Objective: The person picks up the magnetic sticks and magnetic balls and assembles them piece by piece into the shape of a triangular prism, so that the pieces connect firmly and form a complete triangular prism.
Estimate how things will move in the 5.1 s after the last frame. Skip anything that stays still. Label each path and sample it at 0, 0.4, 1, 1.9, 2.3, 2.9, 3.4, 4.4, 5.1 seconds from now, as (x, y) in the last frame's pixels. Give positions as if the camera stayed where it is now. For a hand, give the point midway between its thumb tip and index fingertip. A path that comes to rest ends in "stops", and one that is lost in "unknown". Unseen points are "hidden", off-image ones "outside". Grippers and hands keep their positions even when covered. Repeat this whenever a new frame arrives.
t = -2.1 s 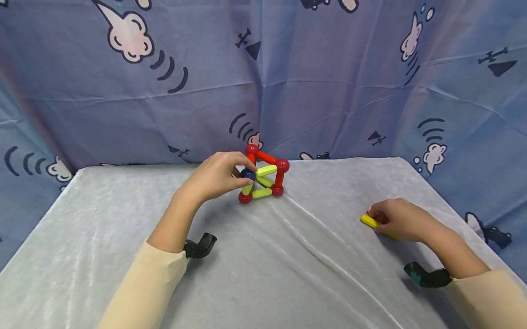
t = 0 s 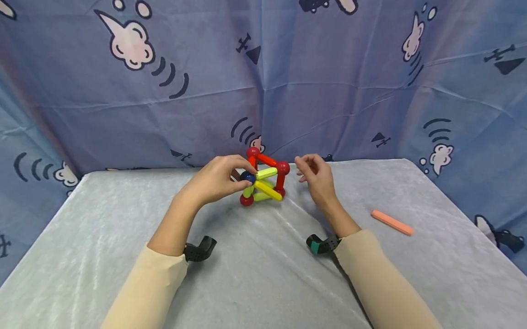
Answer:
long salmon-orange magnetic stick: (392, 222) (392, 222) (392, 222) (392, 222) (392, 222) (392, 222) (381, 217) (264, 186) (260, 186)

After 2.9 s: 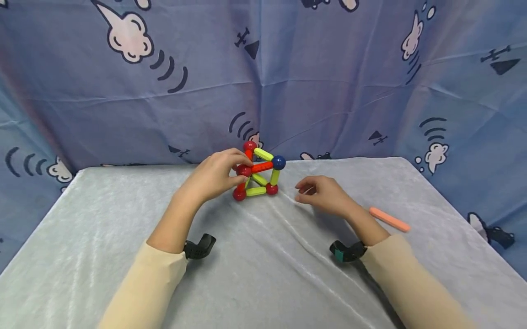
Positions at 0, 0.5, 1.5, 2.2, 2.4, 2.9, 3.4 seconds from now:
long salmon-orange magnetic stick: (390, 219) (379, 214) (264, 183) (260, 183) stops
right hand: (306, 193) (379, 213) (269, 185) (285, 173) (279, 181) (273, 194) (274, 192)

